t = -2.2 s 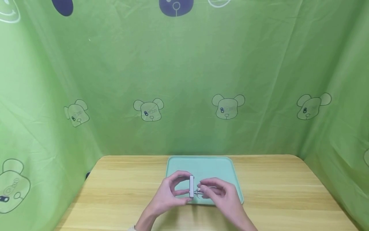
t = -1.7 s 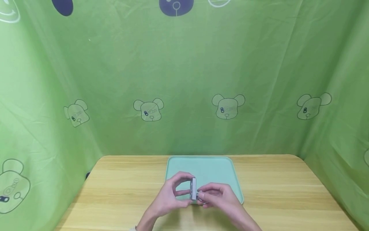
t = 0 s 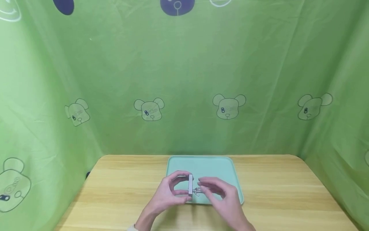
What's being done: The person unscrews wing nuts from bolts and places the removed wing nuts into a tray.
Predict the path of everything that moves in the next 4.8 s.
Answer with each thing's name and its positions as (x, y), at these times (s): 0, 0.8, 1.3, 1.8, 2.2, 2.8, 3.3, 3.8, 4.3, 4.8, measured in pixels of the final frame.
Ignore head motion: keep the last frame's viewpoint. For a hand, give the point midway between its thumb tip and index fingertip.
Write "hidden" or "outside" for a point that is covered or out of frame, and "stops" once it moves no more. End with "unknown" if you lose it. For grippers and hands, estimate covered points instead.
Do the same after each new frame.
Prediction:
right hand: (208, 185) (207, 192) (206, 192) (207, 196) (207, 189) (207, 191) (206, 191) (207, 195) (206, 192) (209, 186)

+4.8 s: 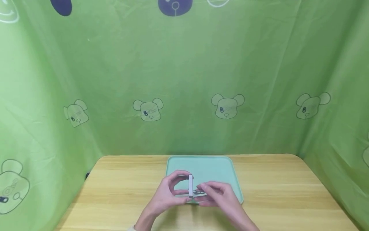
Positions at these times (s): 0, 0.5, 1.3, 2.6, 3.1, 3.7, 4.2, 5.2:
right hand: (208, 185) (207, 192) (206, 194) (207, 191) (206, 191) (207, 195) (208, 188) (207, 192)

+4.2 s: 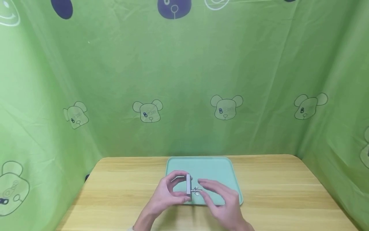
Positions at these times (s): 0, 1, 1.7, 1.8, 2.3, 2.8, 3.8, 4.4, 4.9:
right hand: (207, 188) (207, 192) (207, 194) (207, 195) (207, 188) (207, 190) (206, 197) (206, 192) (208, 186)

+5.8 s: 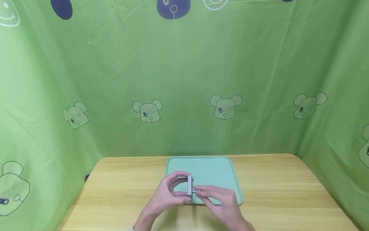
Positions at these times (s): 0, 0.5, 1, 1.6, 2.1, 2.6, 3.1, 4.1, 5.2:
right hand: (205, 192) (206, 194) (209, 183) (207, 191) (205, 190) (207, 194) (206, 189) (206, 191) (206, 192)

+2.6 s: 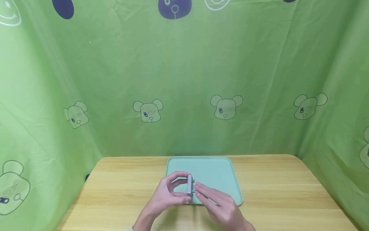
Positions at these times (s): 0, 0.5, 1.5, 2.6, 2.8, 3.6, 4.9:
right hand: (207, 195) (206, 189) (206, 191) (206, 192) (210, 183) (208, 193) (207, 197)

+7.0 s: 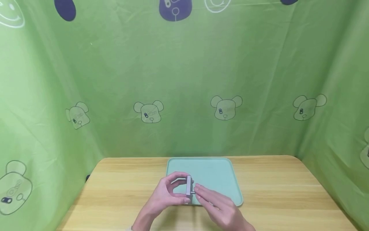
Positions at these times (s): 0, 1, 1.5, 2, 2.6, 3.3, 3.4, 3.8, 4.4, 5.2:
right hand: (208, 196) (209, 188) (209, 191) (207, 194) (207, 193) (208, 189) (208, 191) (208, 192) (207, 194) (207, 189)

